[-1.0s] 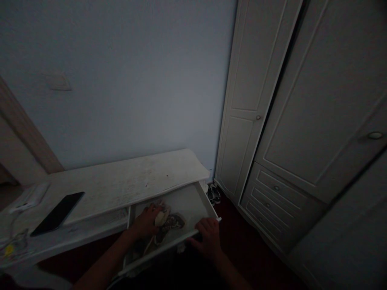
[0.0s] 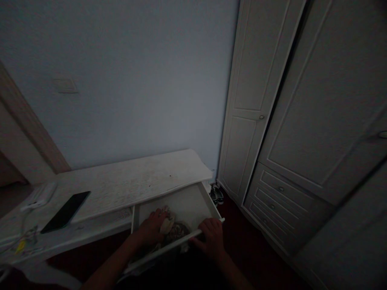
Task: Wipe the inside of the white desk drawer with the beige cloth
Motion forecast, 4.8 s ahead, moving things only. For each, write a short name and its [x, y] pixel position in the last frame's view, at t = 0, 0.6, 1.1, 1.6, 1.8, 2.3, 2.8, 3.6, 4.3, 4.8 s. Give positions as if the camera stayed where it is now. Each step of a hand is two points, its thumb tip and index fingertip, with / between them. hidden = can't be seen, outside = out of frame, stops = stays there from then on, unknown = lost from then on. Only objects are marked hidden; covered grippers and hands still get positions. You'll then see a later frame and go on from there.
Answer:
beige patterned cloth: [171, 227] [173, 227] [181, 224] [189, 221] [190, 220] [193, 218] [192, 215] [178, 214] [168, 213] [167, 214]
left hand: [158, 240]/[167, 214] [164, 243]/[173, 217] [174, 239]/[183, 216] [185, 233]/[191, 212] [187, 232]/[192, 211] [190, 227]/[194, 209] [188, 220]/[192, 202] unknown

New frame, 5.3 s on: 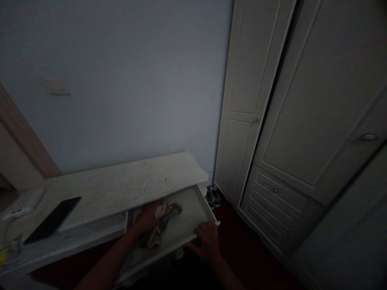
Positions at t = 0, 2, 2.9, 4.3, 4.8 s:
beige patterned cloth: [161, 220] [160, 228] [183, 228] [164, 235] [164, 236]
left hand: [156, 221]/[158, 201] [153, 236]/[158, 211] [184, 239]/[190, 220] [154, 245]/[163, 224] unknown

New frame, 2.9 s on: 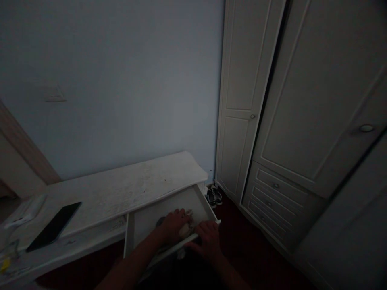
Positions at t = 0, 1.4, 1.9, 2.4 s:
beige patterned cloth: [184, 228] [166, 236] stops
left hand: [186, 239]/[191, 219] [156, 246]/[164, 225] unknown

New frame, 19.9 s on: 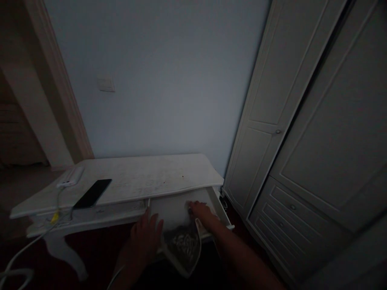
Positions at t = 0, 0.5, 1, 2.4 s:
beige patterned cloth: [184, 242] [187, 210] [199, 213] [177, 206]
right hand: [190, 214]/[189, 206] [168, 214]/[170, 200] [196, 214]/[191, 197] [160, 220]/[162, 205]

